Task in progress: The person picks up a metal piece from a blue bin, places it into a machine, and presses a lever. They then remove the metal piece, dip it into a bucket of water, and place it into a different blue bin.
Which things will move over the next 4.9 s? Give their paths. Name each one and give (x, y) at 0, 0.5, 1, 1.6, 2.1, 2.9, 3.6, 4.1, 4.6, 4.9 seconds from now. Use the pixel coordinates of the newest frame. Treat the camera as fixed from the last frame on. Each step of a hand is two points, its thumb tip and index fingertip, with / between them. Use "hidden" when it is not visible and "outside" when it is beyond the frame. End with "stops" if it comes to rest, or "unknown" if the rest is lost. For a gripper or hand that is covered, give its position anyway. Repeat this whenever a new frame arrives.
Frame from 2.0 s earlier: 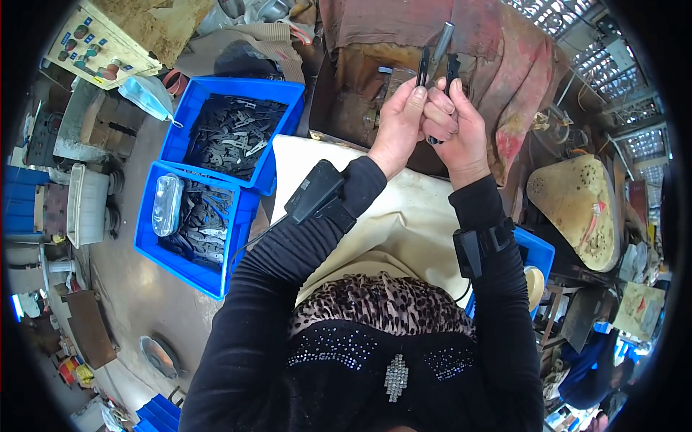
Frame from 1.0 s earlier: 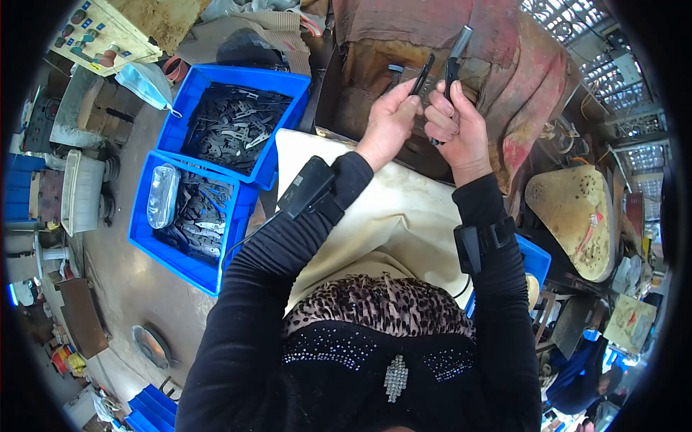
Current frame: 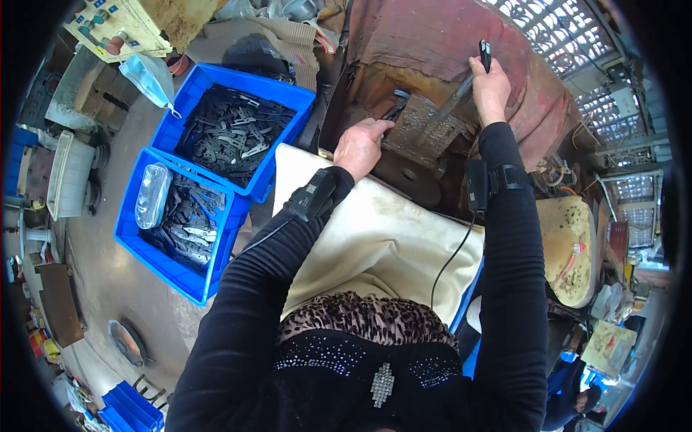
hinged metal clamp plate with lever handle: (441, 116) (448, 118) (427, 181) (418, 189) (416, 194) (418, 190) (419, 187) (428, 159) (439, 122) (438, 119)
bunch of dark metal blanks: (486, 57) (490, 67) (441, 214) (417, 236) (459, 178) (427, 225) (409, 250) (462, 172) (488, 66) (487, 61)
flat dark metal blank: (391, 113) (389, 114) (396, 106) (414, 129) (432, 153) (401, 131) (406, 152) hidden hidden hidden
left hand: (376, 135)/(390, 125) (373, 134)/(385, 123) (378, 130)/(391, 120) (372, 141)/(367, 144) (417, 164)/(409, 164) (377, 133)/(396, 127) (386, 144)/(404, 145) (369, 143)/(384, 124) (380, 150)/(388, 123) (382, 150)/(390, 121)
right hand: (472, 59)/(477, 62) (478, 68)/(481, 72) (428, 217)/(434, 210) (404, 247)/(407, 236) (457, 171)/(455, 160) (415, 237)/(415, 223) (398, 259)/(401, 240) (446, 174)/(454, 160) (472, 67)/(473, 67) (470, 60)/(471, 60)

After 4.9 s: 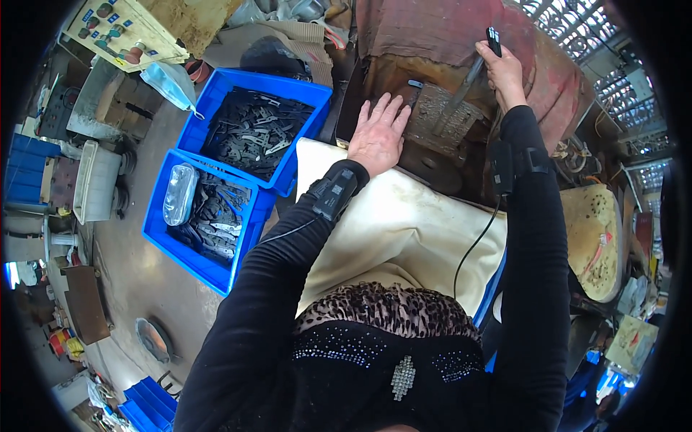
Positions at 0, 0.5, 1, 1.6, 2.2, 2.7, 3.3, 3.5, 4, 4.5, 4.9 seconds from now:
bunch of dark metal blanks: (494, 43) (491, 98) (482, 142) (477, 154) (465, 156) (451, 162) (465, 159) (456, 156) (464, 152) (469, 162) (531, 181)
left hand: (401, 138)/(406, 109) (402, 137)/(399, 126) (397, 135)/(388, 138) (396, 137)/(388, 137) (421, 132)/(418, 132) (440, 145)/(441, 141) (404, 109)/(404, 95) (423, 129)/(424, 116) (413, 130)/(409, 122) (409, 138)/(407, 134) (397, 135)/(394, 128)
right hand: (477, 44)/(478, 44) (482, 101)/(486, 108) (479, 148)/(473, 134) (471, 162)/(468, 149) (460, 163)/(456, 151) (448, 174)/(442, 161) (462, 166)/(455, 156) (459, 156)/(452, 147) (459, 162)/(459, 157) (463, 176)/(464, 173) (522, 189)/(520, 197)

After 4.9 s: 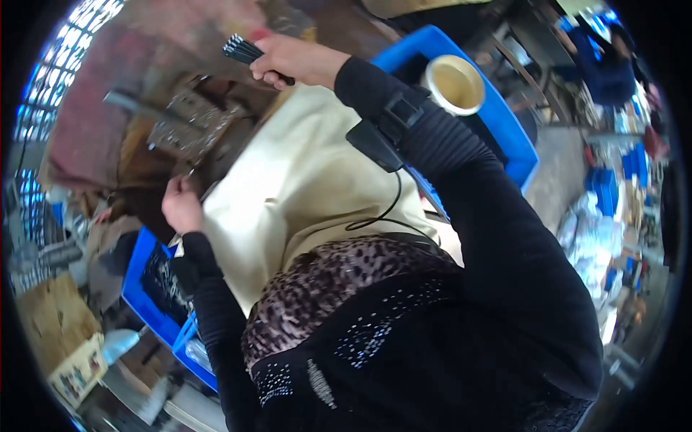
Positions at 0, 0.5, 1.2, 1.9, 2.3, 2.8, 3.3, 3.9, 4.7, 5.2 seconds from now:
bunch of dark metal blanks: (249, 54) (480, 172) (483, 174) (459, 94) (491, 178) (485, 190) (476, 188) (476, 185) (474, 182) (479, 186)
right hand: (254, 68)/(265, 71) (481, 181)/(485, 185) (498, 192)/(500, 194) (464, 104)/(466, 109) (483, 184)/(483, 191) (464, 196)/(465, 199) (463, 190)/(470, 195) (455, 198)/(465, 192) (452, 193)/(462, 203) (463, 201)/(474, 188)

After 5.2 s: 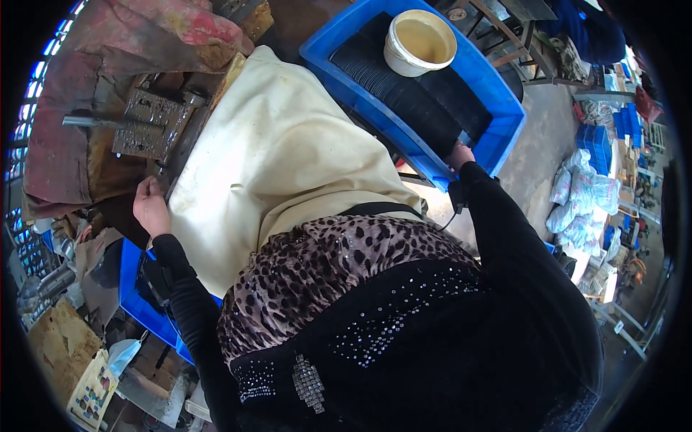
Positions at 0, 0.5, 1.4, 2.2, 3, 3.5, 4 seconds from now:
left hand: (153, 181)/(153, 178) (162, 175)/(159, 175) (161, 178)/(160, 177) (164, 169)/(167, 170) stops
right hand: (446, 157)/(456, 143) (452, 150)/(453, 142) (456, 120)/(463, 122) (70, 99)/(85, 77) (68, 116)/(78, 95) unknown

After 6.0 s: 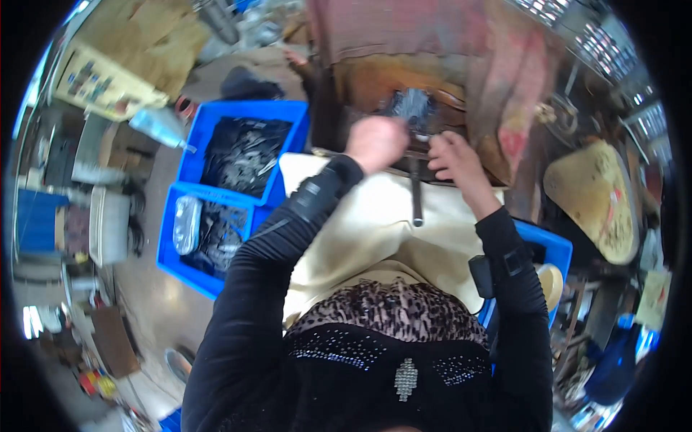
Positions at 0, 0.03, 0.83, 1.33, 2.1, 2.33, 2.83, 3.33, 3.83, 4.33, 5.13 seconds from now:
hinged metal clamp plate with lever handle: (413, 160) (413, 160) (407, 168) (412, 165) (408, 163) (414, 161) (408, 161) (411, 108) (425, 96) (418, 95) (418, 95)
flat dark metal blank: hidden hidden (436, 149) (442, 145) (426, 196) (426, 215) (413, 228) (450, 44) (456, 15) (465, 131) (459, 145)
flat dark metal blank: hidden hidden (260, 152) (257, 148) (393, 119) (403, 126) (404, 133) hidden hidden hidden hidden
left hand: (397, 138)/(393, 137) (407, 144)/(404, 142) (266, 156)/(268, 150) (265, 147)/(263, 149) (385, 121)/(397, 117) (384, 130)/(400, 125) (381, 132)/(396, 127) (242, 171)/(244, 159) (232, 240)/(231, 233) (239, 238)/(234, 233) (239, 240)/(231, 229)
right hand: (430, 146)/(429, 144) (433, 133)/(431, 132) (425, 159)/(419, 156) (428, 155)/(422, 155) (415, 193)/(411, 192) (409, 222)/(410, 210) (414, 233)/(410, 216) (438, 50)/(441, 45) (446, 21)/(448, 21) (460, 138)/(463, 139) (460, 150)/(462, 147)

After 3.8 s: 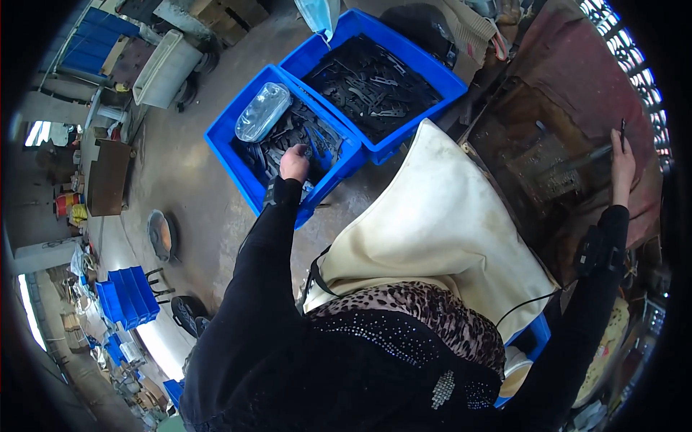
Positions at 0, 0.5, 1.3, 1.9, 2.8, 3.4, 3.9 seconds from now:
flat dark metal blank: (623, 135) (566, 220) (552, 224) (551, 225) (544, 217) hidden hidden
flat dark metal blank: hidden hidden hidden (309, 135) (404, 83) hidden hidden
left hand: (302, 154)/(306, 147) (311, 157)/(308, 148) (309, 158)/(308, 143) (316, 147)/(309, 146) (397, 107)/(404, 86) (480, 130)/(491, 133) (493, 144)/(497, 144)
right hand: (615, 132)/(614, 131) (560, 223)/(559, 224) (550, 229)/(552, 227) (550, 230)/(552, 228) (541, 223)/(542, 224) (530, 217)/(531, 216) (537, 219)/(536, 218)

